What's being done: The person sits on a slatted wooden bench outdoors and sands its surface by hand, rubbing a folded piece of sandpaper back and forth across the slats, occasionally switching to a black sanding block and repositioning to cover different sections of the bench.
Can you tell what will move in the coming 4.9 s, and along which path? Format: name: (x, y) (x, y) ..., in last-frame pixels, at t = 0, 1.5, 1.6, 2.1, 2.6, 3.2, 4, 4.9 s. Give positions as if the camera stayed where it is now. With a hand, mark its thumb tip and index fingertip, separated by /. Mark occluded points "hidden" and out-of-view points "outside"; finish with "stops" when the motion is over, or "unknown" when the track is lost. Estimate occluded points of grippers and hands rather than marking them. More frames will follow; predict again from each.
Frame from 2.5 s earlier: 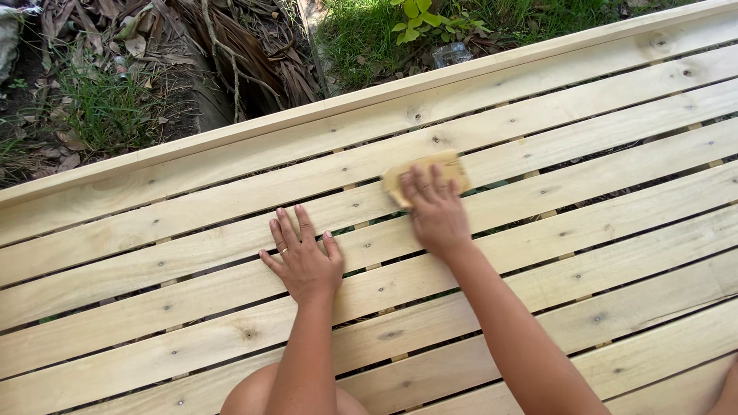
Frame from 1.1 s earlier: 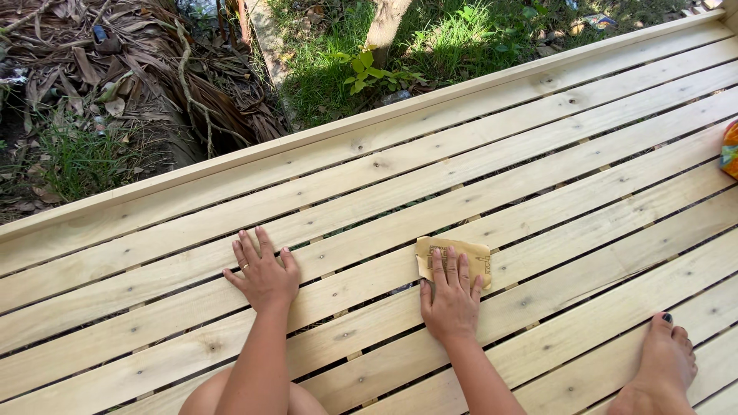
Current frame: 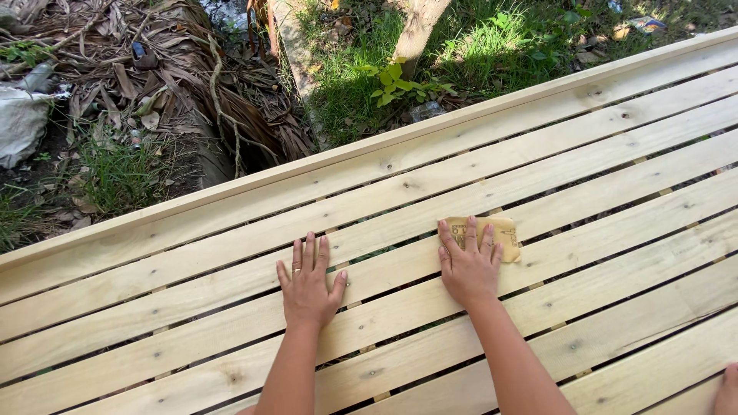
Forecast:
folded tan sandpaper: (480, 240) (475, 275) (461, 288) (487, 281) (540, 262) (431, 315) (531, 310) (530, 268)
left hand: (344, 272)/(323, 237) (347, 268)/(325, 234) (347, 268)/(325, 234) (347, 270)/(325, 236) (344, 270)/(325, 236) (341, 273)/(322, 239) (339, 277)/(322, 246) (393, 301)/(372, 266)
right hand: (440, 249)/(440, 221) (435, 285)/(436, 259) (430, 315)/(422, 284) (447, 291)/(451, 262) (501, 269)/(503, 241) (406, 354)/(395, 320) (491, 329)/(494, 297) (491, 281)/(493, 253)

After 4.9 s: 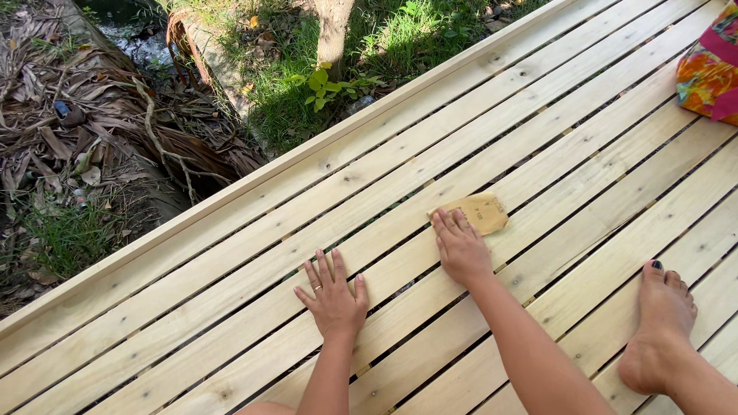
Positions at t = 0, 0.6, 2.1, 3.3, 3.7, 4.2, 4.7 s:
folded tan sandpaper: (468, 217) (471, 244) (471, 239) (494, 265) (451, 278) (406, 271) (452, 231)
right hand: (439, 237)/(436, 213) (438, 261)/(437, 235) (437, 254)/(438, 231) (453, 280)/(457, 252) (432, 317)/(419, 289) (389, 309)/(376, 284) (418, 255)/(416, 228)

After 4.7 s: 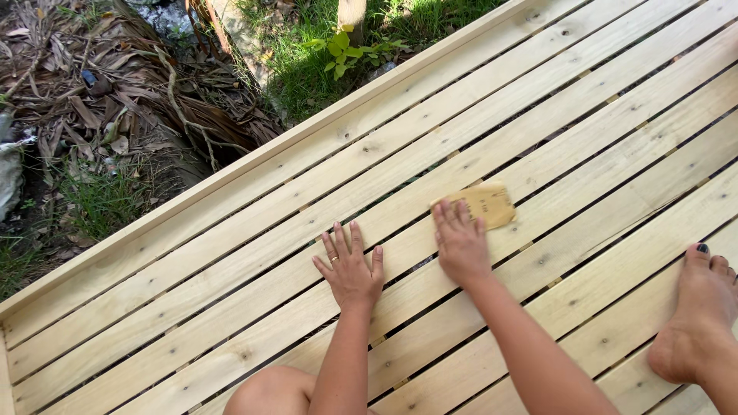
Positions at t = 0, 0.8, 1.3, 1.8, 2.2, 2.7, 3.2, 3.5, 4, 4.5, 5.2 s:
folded tan sandpaper: (475, 207) (283, 204) (405, 165) (247, 247) (359, 203) (385, 213) (398, 226) (495, 165) (310, 256) (445, 154) (348, 216)
left hand: (378, 248)/(351, 224) (281, 213)/(280, 203) (425, 179)/(420, 151) (271, 248)/(259, 227) (375, 218)/(375, 193) (397, 233)/(399, 205) (410, 248)/(419, 226) (514, 182)/(521, 161) (323, 278)/(330, 251) (458, 172)/(465, 151) (358, 233)/(367, 214)
right hand: (437, 232)/(437, 204) (400, 187)/(406, 171) (421, 215)/(432, 186) (436, 208)/(448, 183) (479, 224)/(496, 200) (482, 225)/(493, 199) (488, 229)/(502, 203) (502, 229)/(525, 203) (491, 226)/(509, 203) (485, 231)/(507, 206) (484, 228)/(506, 203)

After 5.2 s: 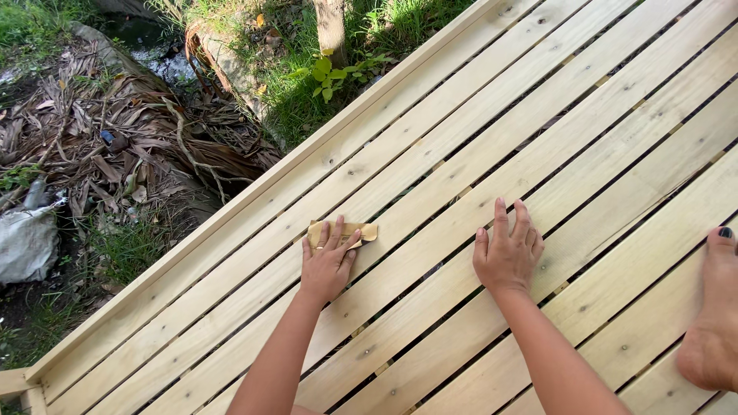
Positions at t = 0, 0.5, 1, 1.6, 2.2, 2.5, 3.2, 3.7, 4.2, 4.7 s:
folded tan sandpaper: (341, 235) (433, 161) (325, 251) (421, 148) (376, 291) (448, 187) (414, 277) (455, 158) (419, 278) (485, 183)
left hand: (354, 252)/(361, 231) (447, 178)/(451, 159) (345, 269)/(340, 240) (442, 158)/(437, 131) (396, 314)/(396, 281) (468, 203)/(467, 179) (430, 303)/(435, 271) (480, 166)/(475, 141) (431, 309)/(441, 274) (506, 204)/(509, 180)
right hand: (482, 230)/(501, 201) (485, 231)/(507, 201) (492, 226)/(521, 199) (486, 228)/(509, 199) (501, 239)/(507, 213) (504, 245)/(512, 216) (503, 230)/(506, 203) (500, 226)/(517, 192) (504, 223)/(516, 193) (517, 225)/(535, 194)

